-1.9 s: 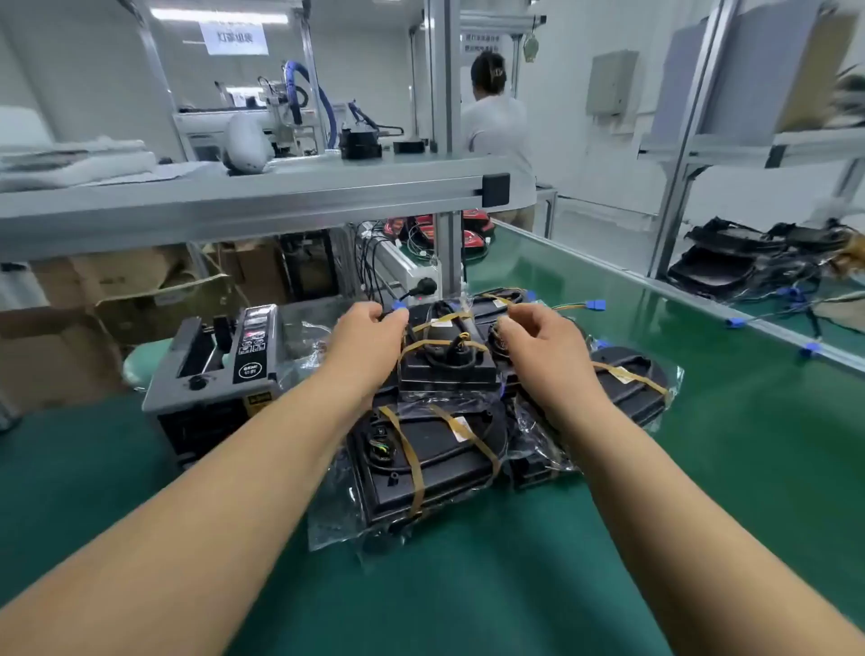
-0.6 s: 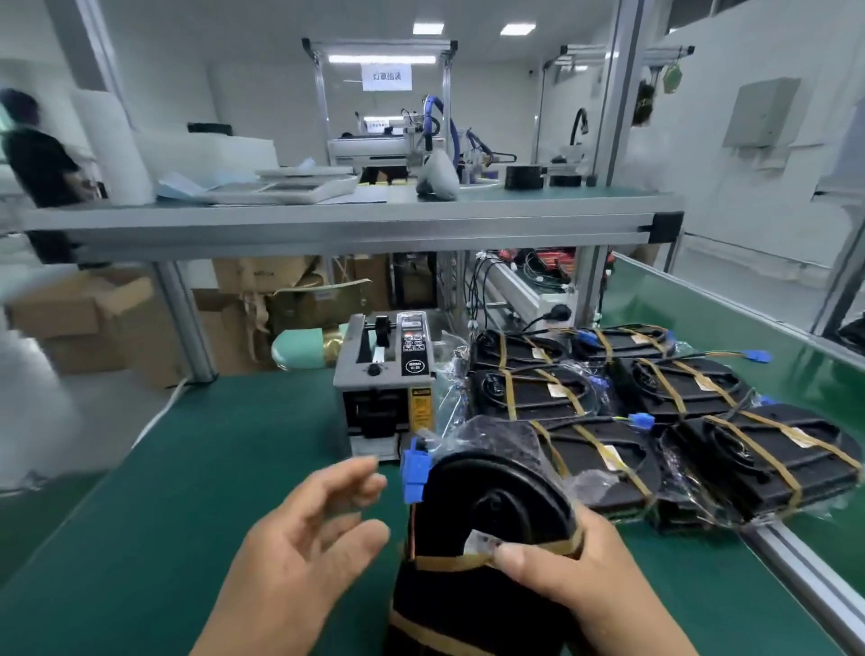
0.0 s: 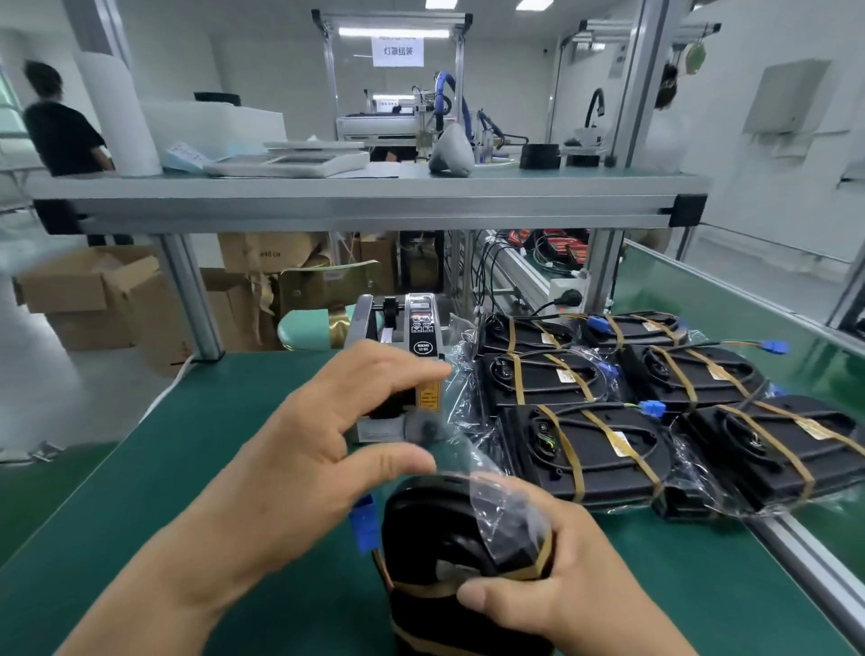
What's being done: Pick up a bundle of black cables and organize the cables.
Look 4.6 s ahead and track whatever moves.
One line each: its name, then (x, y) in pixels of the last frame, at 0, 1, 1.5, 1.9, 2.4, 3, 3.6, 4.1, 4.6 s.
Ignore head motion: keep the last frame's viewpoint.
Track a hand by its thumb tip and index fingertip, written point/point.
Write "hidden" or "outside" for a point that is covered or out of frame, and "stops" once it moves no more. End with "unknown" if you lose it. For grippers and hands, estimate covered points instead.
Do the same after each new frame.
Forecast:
black lamp unit with banded cable and blue connector: (464, 565) (503, 497) (501, 503) (507, 506) (504, 510) (499, 509) (501, 512) (491, 515) (462, 503)
left hand: (434, 451)/(461, 385) (380, 400)/(388, 409) (382, 392)/(380, 392) (410, 386)/(395, 402) (495, 449)/(490, 461) (493, 445)/(486, 464) (486, 451)/(483, 463) (489, 457)/(463, 432) (464, 482)/(456, 421)
right hand: (455, 599)/(441, 478) (466, 540)/(492, 444) (466, 540)/(495, 446) (467, 553)/(503, 452) (466, 538)/(495, 445) (467, 551)/(493, 453) (461, 553)/(494, 451) (457, 560)/(484, 461) (435, 541)/(474, 440)

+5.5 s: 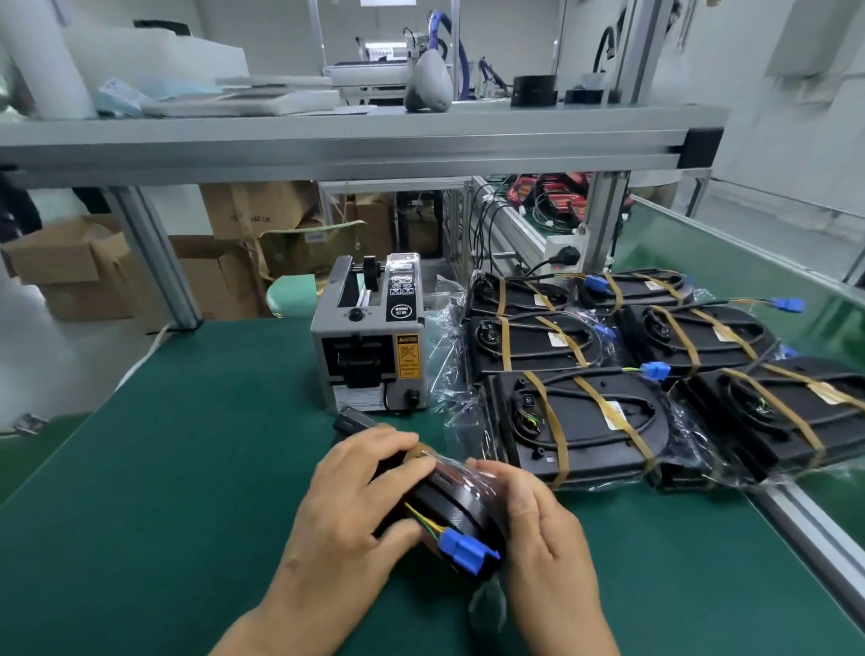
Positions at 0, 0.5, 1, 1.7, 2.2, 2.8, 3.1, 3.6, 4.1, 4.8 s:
black lamp unit with banded cable and blue connector: (430, 503) (418, 492) (424, 482) (432, 488) stops
left hand: (416, 517)/(431, 453) (334, 432)/(366, 406) (364, 355)/(365, 364) (444, 455)/(432, 468) (450, 462)/(442, 477) (449, 461)/(446, 469) (444, 462)/(443, 466) (441, 457)/(439, 473) (447, 459)/(444, 471) (460, 463)/(429, 448)
right hand: (514, 474)/(469, 471) (460, 514)/(453, 479) (442, 511)/(459, 475) (441, 518)/(447, 491) (434, 511)/(445, 481) (436, 512)/(455, 485) (435, 515)/(454, 486) (440, 515)/(448, 485) stops

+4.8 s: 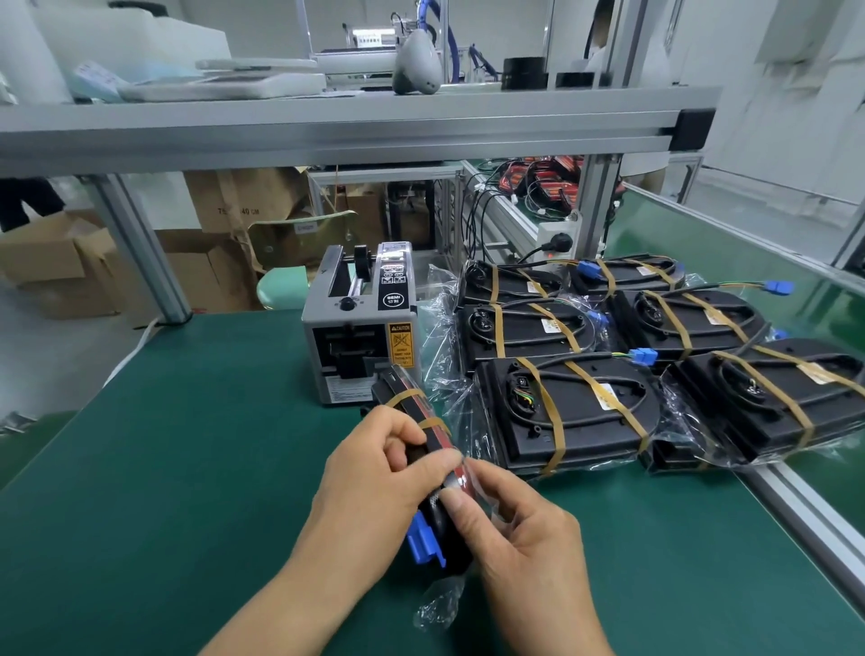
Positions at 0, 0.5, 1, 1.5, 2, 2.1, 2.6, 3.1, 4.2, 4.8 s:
black lamp unit with banded cable and blue connector: (430, 473) (422, 472) (437, 477) (440, 474) (419, 481) (416, 481) (432, 478) (426, 495) (419, 498) (409, 499)
left hand: (454, 449)/(423, 435) (458, 475)/(408, 457) (334, 369)/(348, 382) (354, 347)/(355, 349) (336, 350)/(337, 359) (343, 348)/(345, 360) (351, 340)/(343, 346) (409, 399)/(401, 410) (393, 397)/(389, 395) (392, 393)/(384, 390)
right hand: (436, 499)/(444, 465) (423, 413)/(435, 388) (393, 405)/(420, 421) (401, 417)/(415, 400) (371, 461)/(383, 399) (369, 463)/(380, 394) (386, 459)/(395, 408) (380, 469)/(387, 416) (370, 473)/(383, 427) (361, 481)/(372, 409)

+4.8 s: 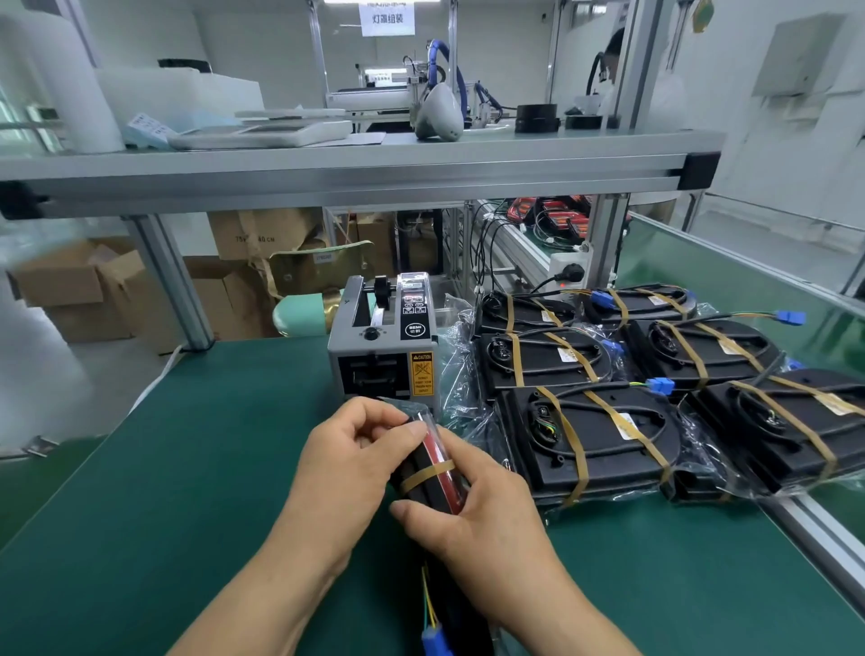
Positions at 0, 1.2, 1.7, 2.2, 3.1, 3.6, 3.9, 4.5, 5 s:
black lamp unit with banded cable and blue connector: (441, 527) (453, 470) (483, 465) (493, 483) (494, 489) (481, 504) (481, 508) (478, 507) (474, 505)
left hand: (422, 422)/(415, 420) (472, 474)/(469, 459) (497, 517)/(515, 525) (372, 397)/(395, 409) (371, 372)/(368, 377) (486, 457)/(469, 464) (487, 463)/(476, 467) (481, 458)/(470, 464) (477, 449)/(448, 447)
right hand: (394, 509)/(402, 438) (450, 515)/(464, 409) (489, 431)/(484, 429) (580, 407)/(506, 393) (552, 417)/(505, 402) (544, 430)/(475, 424) (537, 419)/(476, 418) (538, 433)/(468, 430) (537, 434)/(466, 432)

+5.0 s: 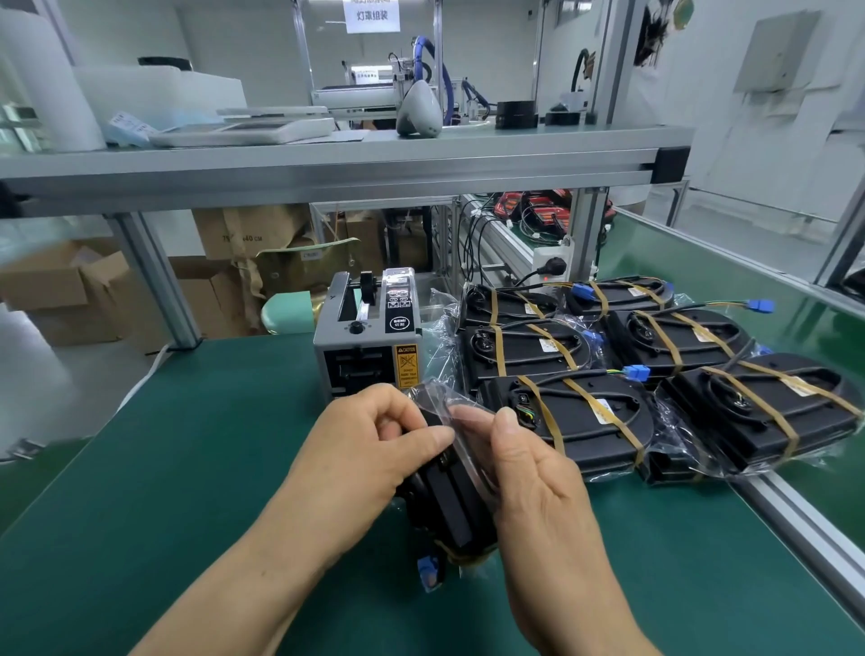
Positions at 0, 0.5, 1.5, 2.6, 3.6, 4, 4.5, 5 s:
black lamp unit with banded cable and blue connector: (451, 484) (453, 487) (434, 514) (421, 521) (449, 507) (443, 514) (446, 526) (437, 534)
left hand: (455, 432)/(427, 432) (440, 453)/(399, 428) (466, 565)/(471, 505) (460, 591)/(446, 528) (362, 364)/(362, 370) (359, 371)/(361, 370) (455, 515)/(435, 522) (457, 531)/(441, 540)
right hand: (509, 415)/(443, 416) (516, 419)/(447, 427) (462, 538)/(481, 511) (450, 528)/(484, 533) (491, 505)/(513, 520) (475, 532)/(503, 547) (479, 528)/(486, 555) (474, 541)/(473, 557)

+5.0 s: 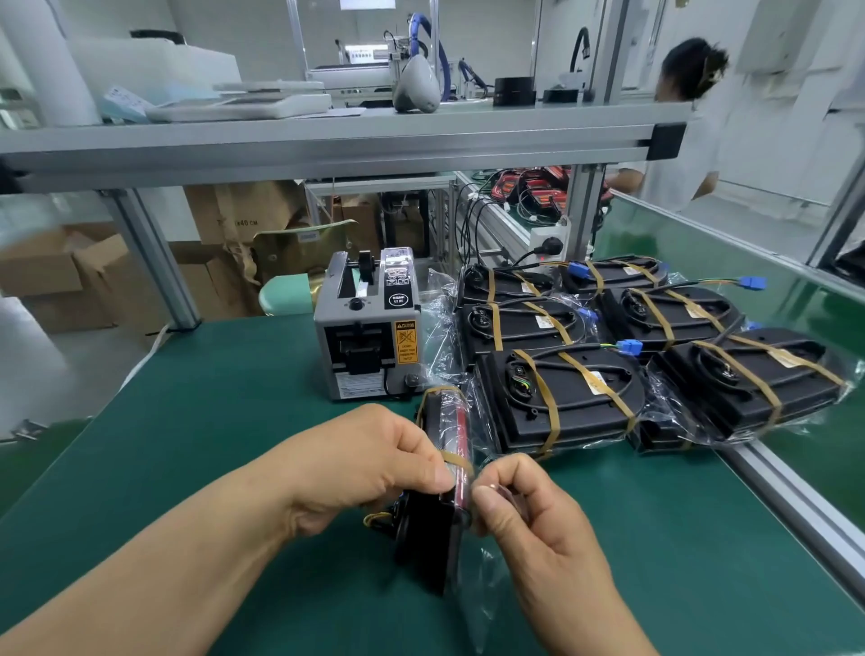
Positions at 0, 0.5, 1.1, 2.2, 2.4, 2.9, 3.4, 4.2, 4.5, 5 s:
left hand: (455, 488)/(441, 494) (460, 485)/(439, 492) (448, 473)/(428, 488) (446, 549)/(432, 484) (458, 553)/(441, 481) (451, 546)/(437, 484) (355, 367)/(365, 377) (371, 340)/(369, 345) (429, 399)/(425, 408) (437, 398)/(423, 409)
right hand: (472, 496)/(471, 510) (468, 493)/(467, 509) (456, 499)/(457, 514) (434, 489)/(437, 488) (400, 428)/(447, 373) (424, 372)/(445, 388) (439, 374)/(455, 400) (440, 378)/(457, 404) (438, 379)/(447, 405) (435, 380)/(443, 404)

